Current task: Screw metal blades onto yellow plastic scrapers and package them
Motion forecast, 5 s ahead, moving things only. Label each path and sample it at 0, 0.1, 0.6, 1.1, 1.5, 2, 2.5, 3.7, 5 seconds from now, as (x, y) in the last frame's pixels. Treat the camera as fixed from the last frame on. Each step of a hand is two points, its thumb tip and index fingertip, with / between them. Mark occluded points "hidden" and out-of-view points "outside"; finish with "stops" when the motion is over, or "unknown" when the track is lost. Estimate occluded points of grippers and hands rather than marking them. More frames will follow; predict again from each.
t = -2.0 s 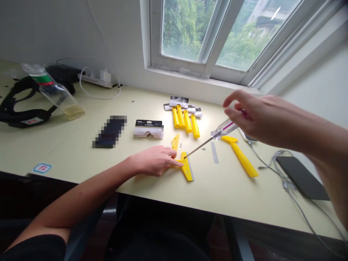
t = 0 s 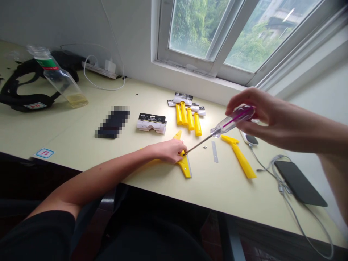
screwdriver with clear purple handle: (219, 130) (216, 129) (220, 132) (221, 132) (239, 130) (240, 130) (275, 134) (236, 163) (224, 135)
yellow plastic scraper: (175, 159) (175, 159) (174, 160) (174, 159) (174, 159) (173, 161) (173, 161) (171, 159) (173, 152)
small metal screw: hidden hidden hidden hidden hidden (184, 146) (205, 147) (209, 154) (209, 154)
left hand: (181, 158)/(185, 158) (181, 158)/(185, 158) (181, 159)/(185, 158) (181, 159)/(185, 158) (181, 159)/(185, 156) (188, 149)/(189, 152) (202, 146)/(203, 148) (182, 164)/(183, 165) (184, 156)/(188, 155)
right hand: (229, 122)/(226, 110) (228, 119)/(227, 111) (230, 123)/(230, 113) (234, 128)/(240, 116) (255, 121)/(272, 109) (258, 125)/(272, 113) (290, 131)/(311, 126) (256, 162)/(268, 148) (300, 106)/(264, 121)

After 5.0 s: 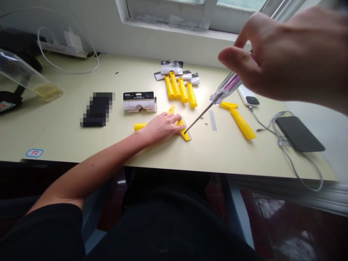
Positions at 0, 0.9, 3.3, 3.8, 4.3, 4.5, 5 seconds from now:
screwdriver with clear purple handle: (219, 96) (219, 96) hidden hidden (250, 77) (252, 76) hidden
left hand: (180, 130)/(184, 128) (181, 130)/(184, 128) (183, 134)/(184, 133) (185, 134)/(184, 137) (201, 119)/(201, 122) (199, 120)/(200, 118) (169, 127)/(176, 118)
right hand: (326, 19)/(268, 65) (236, 74)/(226, 67) unknown

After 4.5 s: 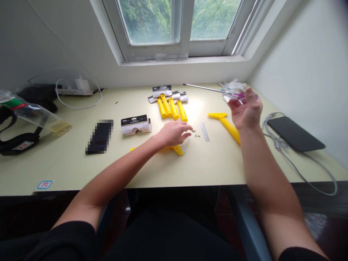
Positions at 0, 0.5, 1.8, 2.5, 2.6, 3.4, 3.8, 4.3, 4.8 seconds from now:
screwdriver with clear purple handle: (226, 92) hidden (217, 130) (201, 141) (201, 140) (188, 129) (185, 130) (193, 132) (197, 130)
yellow plastic scraper: (165, 147) (162, 143) (149, 132) (145, 131) (145, 131) (142, 126) stops
yellow plastic clamp plate: hidden (179, 146) (179, 146) (180, 144) (180, 144) (168, 134) (163, 136) (160, 134) (160, 134)
left hand: (189, 135)/(190, 133) (162, 146)/(168, 136) (153, 132)/(154, 121) (150, 131)/(151, 119) (150, 131)/(150, 119) (147, 129)/(145, 115) stops

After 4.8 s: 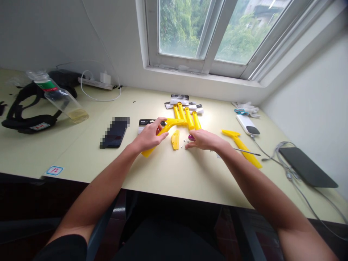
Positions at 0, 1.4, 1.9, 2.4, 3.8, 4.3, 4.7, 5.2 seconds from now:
screwdriver with clear purple handle: (214, 144) (211, 147) (282, 156) (277, 149) (213, 155) (215, 167) stops
yellow plastic scraper: (163, 131) (193, 135) (252, 147) stops
yellow plastic scraper: (177, 112) (177, 112) (177, 112) (177, 112) (188, 132) (171, 137) (173, 141) (172, 142)
black and white cardboard sleeve: hidden hidden hidden hidden (178, 118) (164, 114) (167, 118) (168, 118)
metal scraper blade: (220, 148) (220, 148) (220, 148) (220, 148) (220, 148) (220, 148) (219, 144) (219, 136)
left hand: (168, 134)/(168, 121) (183, 130)/(187, 138) unknown
right hand: (185, 147)/(195, 144) (187, 141)/(193, 143) (246, 145)/(251, 145) (246, 140)/(253, 141) (188, 145)/(193, 144) (192, 160)/(193, 157) (212, 156)/(212, 151) (215, 146)/(210, 140)

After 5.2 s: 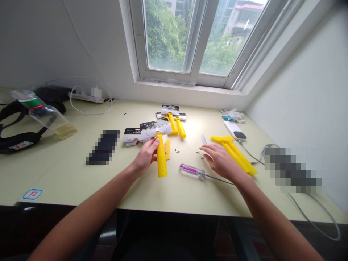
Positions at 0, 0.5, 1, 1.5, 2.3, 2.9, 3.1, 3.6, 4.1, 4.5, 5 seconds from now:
yellow plastic scraper: (238, 153) (238, 153) (238, 153) (238, 153) (238, 153) (238, 153) (235, 150) (231, 143) stops
yellow plastic scraper: (161, 153) (161, 154) (161, 154) (159, 152) (151, 147) (150, 145) (152, 147) (170, 162) (169, 160) (167, 160) (197, 136)
black and white cardboard sleeve: (156, 129) (156, 130) (157, 130) (153, 127) (144, 121) (142, 121) (144, 122) (172, 136) (174, 138) (174, 141) (180, 155)
small metal screw: (202, 157) (202, 157) (197, 151) (196, 149) stops
left hand: (162, 140)/(162, 144) (163, 140)/(163, 144) (163, 140)/(163, 144) (160, 138)/(160, 141) (151, 133)/(152, 137) (149, 132)/(150, 135) (151, 133)/(151, 136) (171, 151)/(172, 154) (170, 146)/(165, 138) (167, 145)/(165, 143) (171, 160)/(175, 159)
right hand: (204, 154)/(200, 148) (199, 149)/(195, 151) (196, 151)/(196, 148) (183, 151)/(176, 150) (170, 159)/(164, 158) (201, 146)/(198, 140) (226, 150)/(226, 143) (192, 135)/(188, 136) (192, 136)/(187, 139) (189, 141)/(186, 135) (219, 126)/(223, 122)

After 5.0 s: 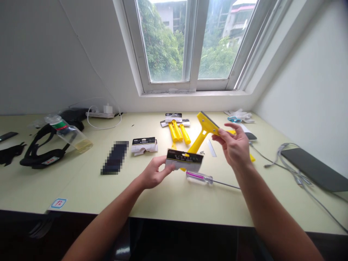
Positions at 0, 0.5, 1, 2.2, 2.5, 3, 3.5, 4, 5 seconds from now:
screwdriver with clear purple handle: (212, 181) (212, 181) (212, 181) (226, 168) (236, 137) (221, 142) (211, 140) (205, 138) (203, 138)
yellow plastic scraper: (198, 141) (206, 134) (190, 149) (174, 164) (175, 173) stops
black and white cardboard sleeve: (184, 161) (144, 144) (148, 142) stops
left hand: (175, 167)/(179, 165) (142, 150)/(139, 137) (144, 150)/(145, 141) (175, 168)/(184, 160) (178, 176)/(185, 174) (176, 176)/(186, 176) (176, 177)/(185, 175) (176, 176)/(185, 175) (175, 174)/(184, 174)
right hand: (219, 129)/(224, 124) (232, 125)/(238, 123) (210, 133)/(216, 129) (211, 167)/(208, 161) (245, 125)/(254, 120) (223, 131)/(230, 129) (209, 135)/(218, 124) (209, 133)/(212, 128) (206, 124)/(205, 115)

